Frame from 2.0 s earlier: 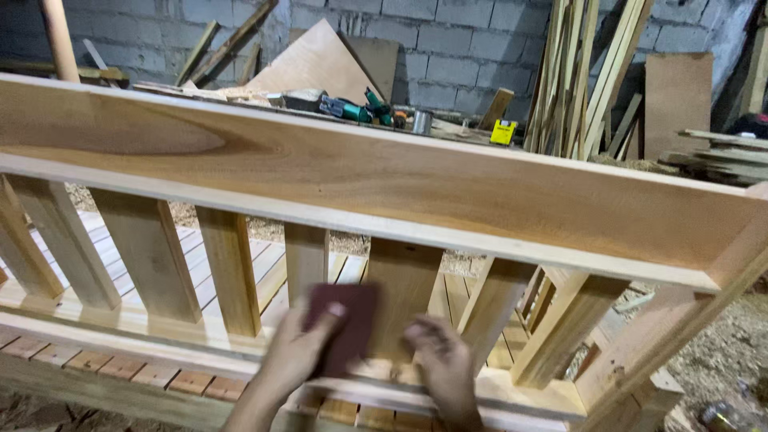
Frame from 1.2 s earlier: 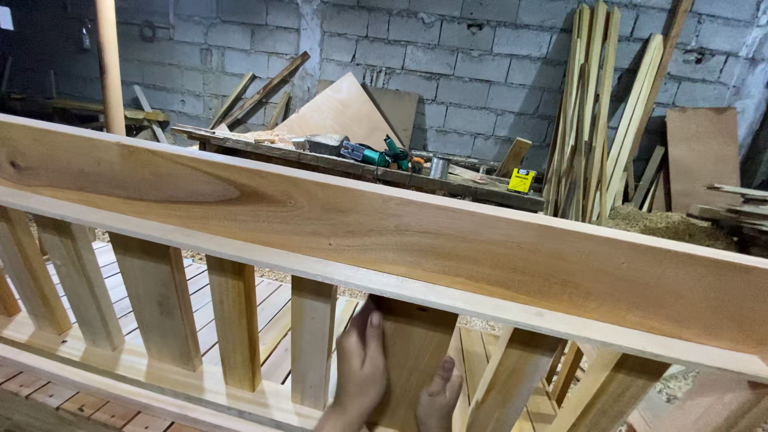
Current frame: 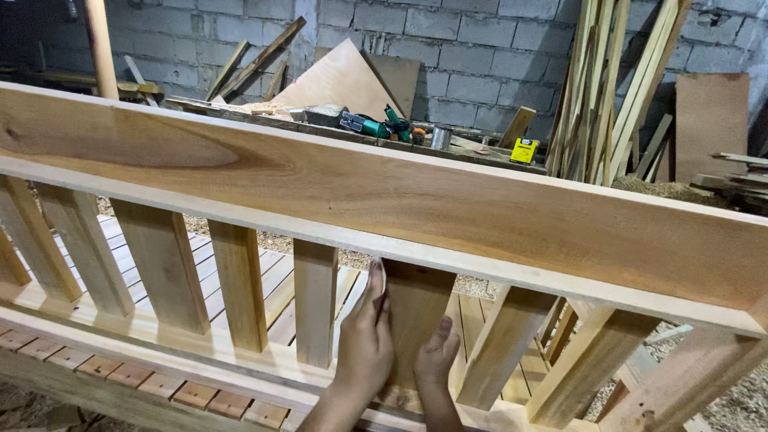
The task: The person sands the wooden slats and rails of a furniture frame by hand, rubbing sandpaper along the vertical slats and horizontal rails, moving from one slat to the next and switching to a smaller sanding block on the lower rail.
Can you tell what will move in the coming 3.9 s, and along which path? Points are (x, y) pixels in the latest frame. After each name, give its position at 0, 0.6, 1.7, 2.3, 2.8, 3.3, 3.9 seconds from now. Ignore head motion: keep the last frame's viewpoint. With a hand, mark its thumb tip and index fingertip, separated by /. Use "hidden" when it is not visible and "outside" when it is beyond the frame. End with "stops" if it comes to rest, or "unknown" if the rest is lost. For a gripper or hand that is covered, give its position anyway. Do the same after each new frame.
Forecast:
left hand: (383, 303)/(380, 266) (382, 284)/(379, 274) (382, 302)/(376, 267) (377, 305)/(380, 288) (390, 312)/(388, 265) (390, 313)/(378, 265) (379, 280)/(380, 271)
right hand: (450, 310)/(432, 333) (446, 309)/(427, 328) (449, 311)/(430, 333) (449, 311)/(432, 336) (449, 311)/(428, 328) (448, 307)/(426, 320) (448, 312)/(430, 307)

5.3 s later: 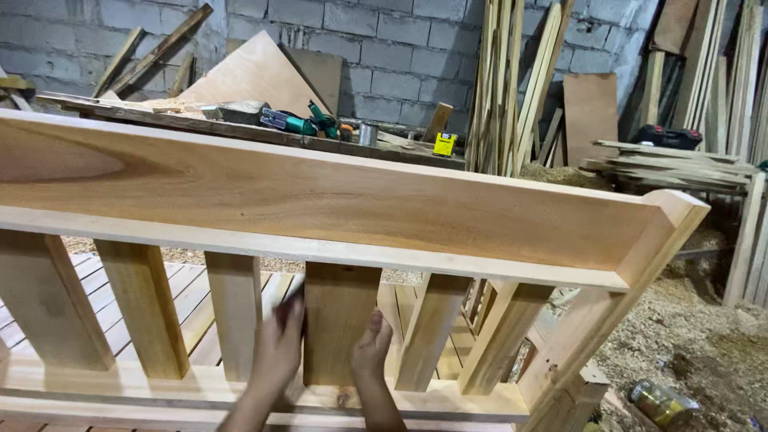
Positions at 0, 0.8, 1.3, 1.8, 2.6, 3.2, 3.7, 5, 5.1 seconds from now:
dark red sandpaper sheet: (292, 305) (296, 333) (293, 343) (289, 329) (295, 299) (296, 276) (291, 281) (294, 306) (296, 292)
left hand: (301, 296)/(311, 303) (306, 339)/(308, 329) (306, 335)/(307, 322) (300, 329)/(307, 335) (304, 305)/(311, 303) (305, 273)/(305, 264) (306, 288)/(311, 287) (304, 307)/(311, 296) (306, 297)/(314, 292)
right hand: (380, 299)/(373, 295) (382, 304)/(374, 299) (383, 305)/(365, 298) (379, 304)/(357, 304) (382, 302)/(369, 299) (381, 300)/(362, 314) (381, 303)/(377, 299) (384, 303)/(361, 307) (386, 304)/(365, 301)

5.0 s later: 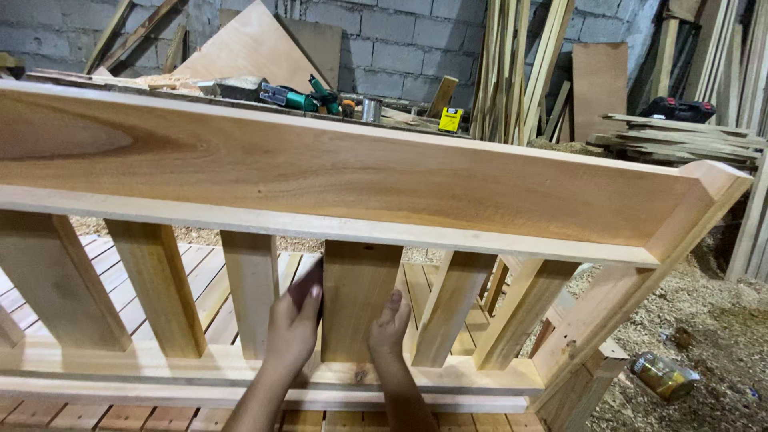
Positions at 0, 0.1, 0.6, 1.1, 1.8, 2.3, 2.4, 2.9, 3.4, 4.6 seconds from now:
dark red sandpaper sheet: (307, 286) (310, 271) (315, 289) (323, 292) (318, 257) (319, 254) (318, 264) (317, 292) (314, 300) (316, 331)
left hand: (318, 287)/(324, 275) (320, 277)/(327, 271) (327, 290)/(333, 298) (330, 295)/(334, 291) (331, 258)/(333, 270) (327, 259)/(331, 254) (325, 269)/(327, 255) (324, 296)/(328, 276) (322, 298)/(326, 294) (327, 320)/(325, 306)
right hand: (399, 282)/(374, 286) (400, 283)/(377, 280) (401, 278)/(379, 293) (407, 280)/(393, 288) (407, 269)/(403, 254) (399, 262)/(383, 270) (398, 262)/(384, 271) (396, 261)/(385, 280) (392, 260)/(381, 274) (397, 265)/(386, 281)

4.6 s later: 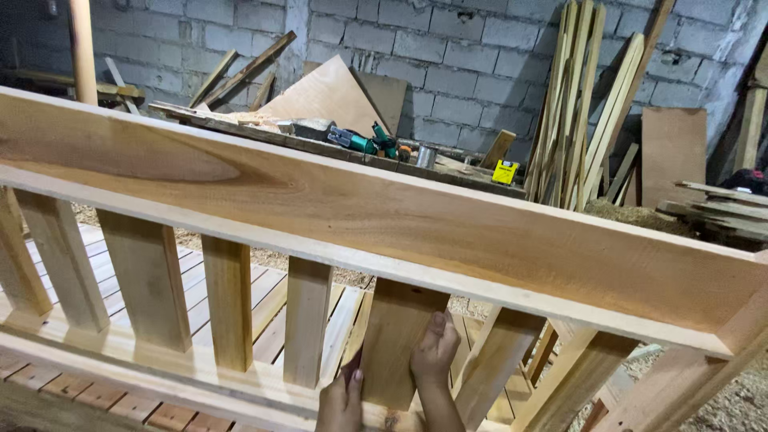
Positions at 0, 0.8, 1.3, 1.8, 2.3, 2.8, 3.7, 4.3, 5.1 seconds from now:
dark red sandpaper sheet: (352, 366) (366, 297) (367, 309) (354, 327) (348, 360) (353, 349) (347, 353) (338, 368) (336, 349)
left hand: (363, 357)/(363, 342) (371, 306)/(374, 292) (370, 331)/(367, 303) (362, 333)/(368, 331) (358, 373)/(359, 369) (362, 369)/(361, 366) (357, 366)/(357, 364) (347, 381)/(349, 372) (343, 372)/(343, 359)
right hand: (438, 312)/(426, 327) (440, 314)/(423, 318) (437, 314)/(420, 324) (434, 311)/(423, 330) (400, 384)/(417, 360) (384, 423)/(414, 369) (385, 431)/(410, 362) outside/(409, 369) outside/(405, 367)

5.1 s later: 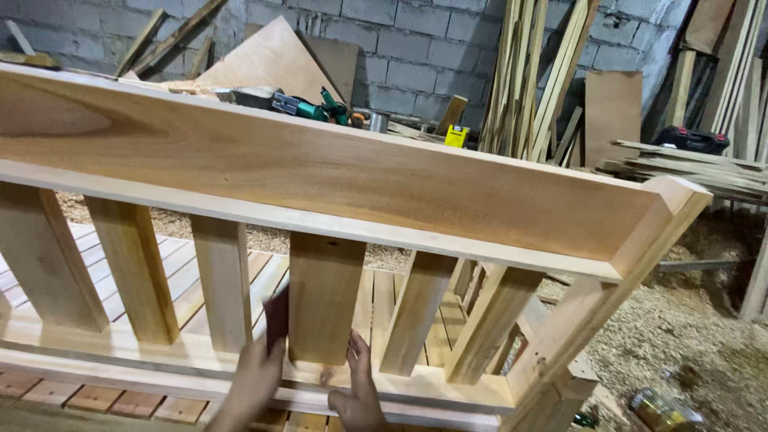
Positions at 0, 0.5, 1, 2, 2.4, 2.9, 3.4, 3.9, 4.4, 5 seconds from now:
dark red sandpaper sheet: (277, 316) (278, 271) (280, 251) (273, 297) (275, 297) (277, 281) (275, 278) (278, 265) (278, 323) (285, 305)
left hand: (284, 337)/(286, 325) (291, 295)/(295, 284) (289, 251)/(302, 241) (280, 290)/(294, 292) (283, 291)/(296, 291) (283, 278)/(296, 274) (282, 274)/(296, 265) (287, 262)/(301, 255) (287, 307)/(293, 287) (295, 290)/(300, 276)
right hand: (334, 394)/(348, 326) (359, 283)/(379, 263) (354, 264)/(350, 254) (350, 263)/(347, 257) (351, 264)/(348, 254) (351, 263)/(349, 256) (350, 266)/(347, 255) (352, 267)/(348, 258) (352, 266)/(348, 253) (358, 261)/(357, 262)

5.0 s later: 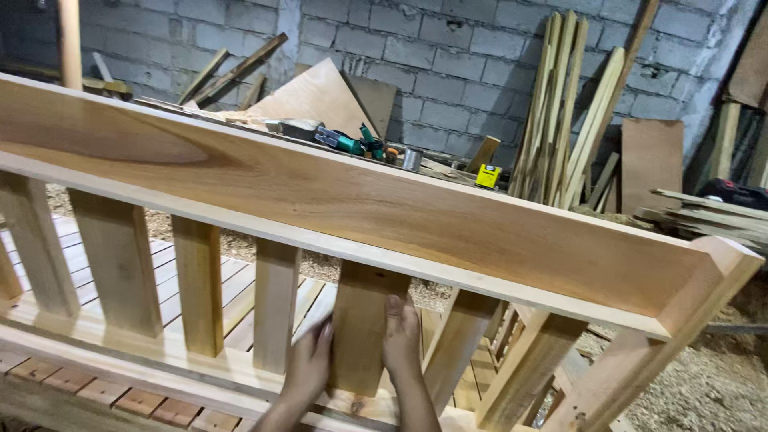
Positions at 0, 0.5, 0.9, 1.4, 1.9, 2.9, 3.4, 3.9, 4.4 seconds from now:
dark red sandpaper sheet: (320, 330) (337, 292) (328, 314) (324, 355) (377, 408) (399, 376) (411, 376) (335, 269) (346, 268)
left hand: (332, 316)/(336, 302) (343, 315)/(335, 283) (337, 351)/(336, 300) (324, 375)/(327, 353) (360, 376)/(359, 341) (291, 373)/(276, 310) (291, 375)/(277, 310) (271, 337)/(275, 306) (275, 334)/(282, 304)
right hand: (393, 293)/(390, 294) (399, 295)/(388, 294) (399, 293)/(401, 290) (381, 333)/(413, 310) (394, 405)/(415, 376) (398, 358)/(405, 327) (398, 362)/(404, 343) (313, 288)/(325, 265) (326, 290)/(350, 268)

